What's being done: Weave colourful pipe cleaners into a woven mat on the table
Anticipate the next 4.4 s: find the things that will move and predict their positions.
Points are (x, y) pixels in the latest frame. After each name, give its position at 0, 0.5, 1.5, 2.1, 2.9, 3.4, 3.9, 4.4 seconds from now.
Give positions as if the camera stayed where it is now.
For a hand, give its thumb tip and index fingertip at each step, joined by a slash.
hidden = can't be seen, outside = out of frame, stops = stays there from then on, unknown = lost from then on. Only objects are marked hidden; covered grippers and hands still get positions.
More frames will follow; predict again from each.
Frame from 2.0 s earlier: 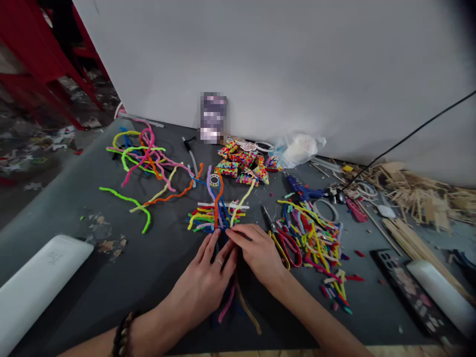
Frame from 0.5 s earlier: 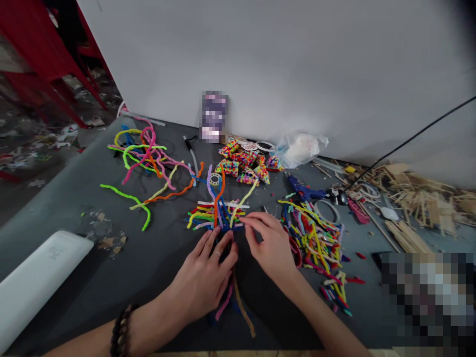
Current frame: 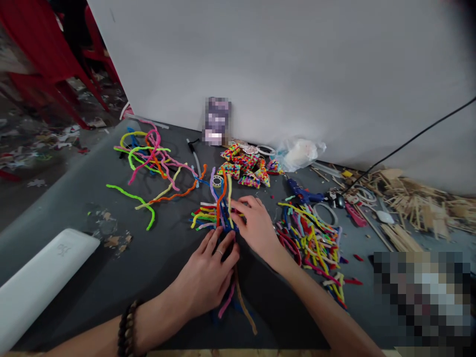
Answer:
pale yellow pipe cleaner: (230, 198) (219, 205) (231, 199) (250, 208) (260, 234) (254, 197) stops
orange pipe cleaner: (221, 199) (221, 199) (221, 199) (240, 203) (263, 229) (237, 197) stops
dark blue pipe cleaner: (225, 213) hidden hidden (243, 194) (269, 222) (275, 240) (270, 251) (253, 285)
left hand: (231, 269)/(240, 247) (233, 269)/(241, 243) (226, 266)/(240, 238) stops
right hand: (237, 212)/(228, 201) (230, 211)/(227, 204) (236, 218)/(230, 213) (237, 222)/(232, 214) (246, 234)/(242, 232) (250, 236)/(244, 219) (247, 231)/(241, 231) (247, 245)/(237, 236)

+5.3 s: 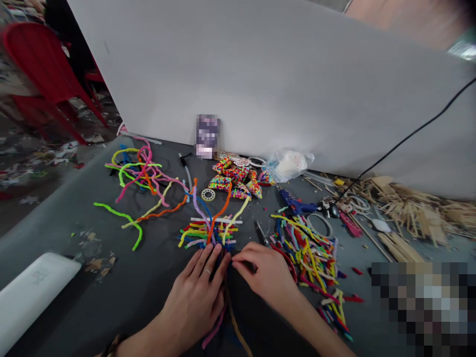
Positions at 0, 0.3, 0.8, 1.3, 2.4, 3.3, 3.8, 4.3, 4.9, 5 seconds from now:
pale yellow pipe cleaner: (236, 217) (230, 215) (248, 279) (241, 278) (229, 303) stops
orange pipe cleaner: (222, 211) (222, 211) (222, 211) (222, 211) (214, 206) (230, 216) (249, 250) (245, 245) (248, 267) (244, 277)
blue pipe cleaner: (207, 211) (207, 211) (207, 211) (207, 211) (205, 211) (235, 204) (238, 247) (241, 234) (238, 255) (237, 264)
left hand: (215, 284)/(231, 255) (216, 284)/(231, 255) (224, 287)/(231, 256) (221, 287)/(227, 263) (227, 285)/(224, 252) (222, 282)/(226, 253) (224, 284)/(226, 253) (221, 284)/(225, 253) (219, 282)/(220, 259) (219, 282)/(219, 259)
right hand: (235, 259)/(229, 258) (225, 240)/(224, 234) (232, 251)/(223, 254) (239, 258)/(222, 256) (217, 225)/(210, 216) (226, 225)/(225, 232) (232, 244)/(227, 244) (227, 247)/(222, 250) (229, 254)/(217, 251) (230, 258)/(217, 254)

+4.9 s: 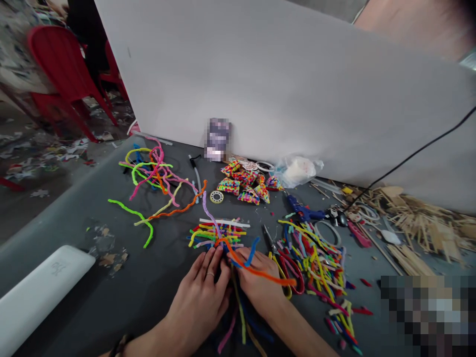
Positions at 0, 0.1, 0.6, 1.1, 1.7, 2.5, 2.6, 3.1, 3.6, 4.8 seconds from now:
orange pipe cleaner: (257, 272) (253, 281) (233, 299) (230, 293) (223, 209) (223, 209) (223, 209) (227, 210) (247, 223) (254, 279)
blue pipe cleaner: (249, 259) (249, 267) (244, 321) (241, 328) (247, 319) (256, 307) (256, 307) (256, 307) (256, 307) hidden
lavender pipe cleaner: (207, 214) (207, 214) (207, 214) (207, 214) (207, 214) (205, 215) (190, 219) (205, 217) (230, 224) (249, 277)
left hand: (227, 285)/(228, 262) (227, 285)/(227, 262) (219, 285)/(227, 259) (230, 287)/(229, 258) (236, 297)/(234, 257) (239, 297)/(231, 261) (239, 297)/(231, 261) (232, 292)/(234, 260) (232, 287)/(235, 256) (237, 288)/(230, 260)
right hand: (237, 258)/(225, 254) (239, 261)/(225, 256) (240, 277)/(230, 275) (244, 303)/(230, 293) (246, 296)/(231, 289) (223, 234)/(214, 210) (222, 235)/(215, 212) (222, 235)/(209, 225) (220, 232)/(226, 236) (228, 253)/(227, 259)

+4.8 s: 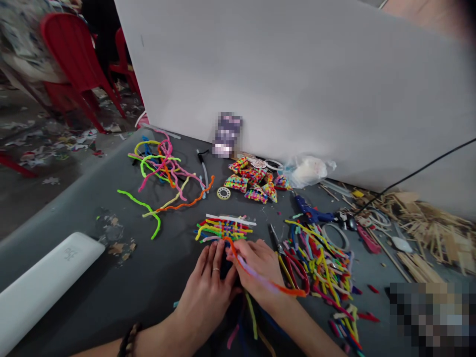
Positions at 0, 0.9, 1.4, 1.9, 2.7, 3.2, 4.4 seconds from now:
orange pipe cleaner: (260, 278) (249, 312) (251, 309) (256, 315) (241, 330) stops
lavender pipe cleaner: (257, 276) (240, 310) (247, 312) (245, 318) (227, 331) stops
left hand: (242, 285)/(236, 257) (226, 285)/(230, 267) (229, 286)/(231, 265) (220, 266)/(226, 270) (202, 256)/(217, 257) (213, 264)/(229, 256) (220, 272)/(235, 260)
right hand: (235, 249)/(233, 256) (230, 246)/(223, 240) (232, 250)/(220, 244) (233, 252)/(218, 253) (228, 264)/(218, 257) (239, 272)/(233, 257) (248, 284)/(235, 265)

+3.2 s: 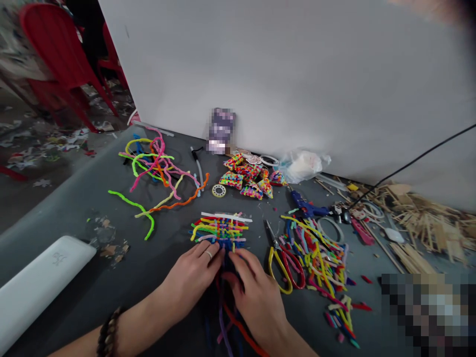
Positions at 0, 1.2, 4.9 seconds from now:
left hand: (208, 262)/(224, 253) (216, 270)/(231, 257) (225, 282)/(242, 264)
right hand: (235, 269)/(228, 254) (244, 281)/(231, 262) unknown

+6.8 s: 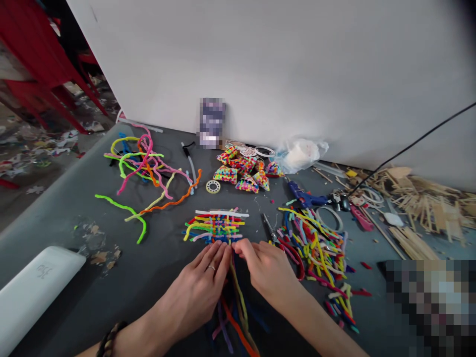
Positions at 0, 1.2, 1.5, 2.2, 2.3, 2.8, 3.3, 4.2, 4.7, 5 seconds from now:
pale yellow pipe cleaner: (241, 297) (241, 297) (241, 297) (241, 297) (241, 297) (241, 297) (241, 297) (245, 319) (239, 318) (249, 293)
pink pipe cleaner: (223, 324) (226, 316) (238, 273) (245, 257) (245, 255) (231, 203) (220, 207) (235, 209) stops
tan pipe cleaner: (241, 316) (241, 316) (241, 316) (241, 316) (241, 316) (241, 316) (241, 316) (249, 332) (239, 272) (267, 251)
right hand: (250, 252)/(239, 254) (238, 265)/(232, 255) (242, 256)/(237, 250) (238, 239)/(237, 242) (237, 235)/(237, 239) (232, 228)/(234, 227) (233, 234)/(233, 233) (236, 283)/(229, 268) (239, 290)/(232, 279) (241, 250)/(237, 248)

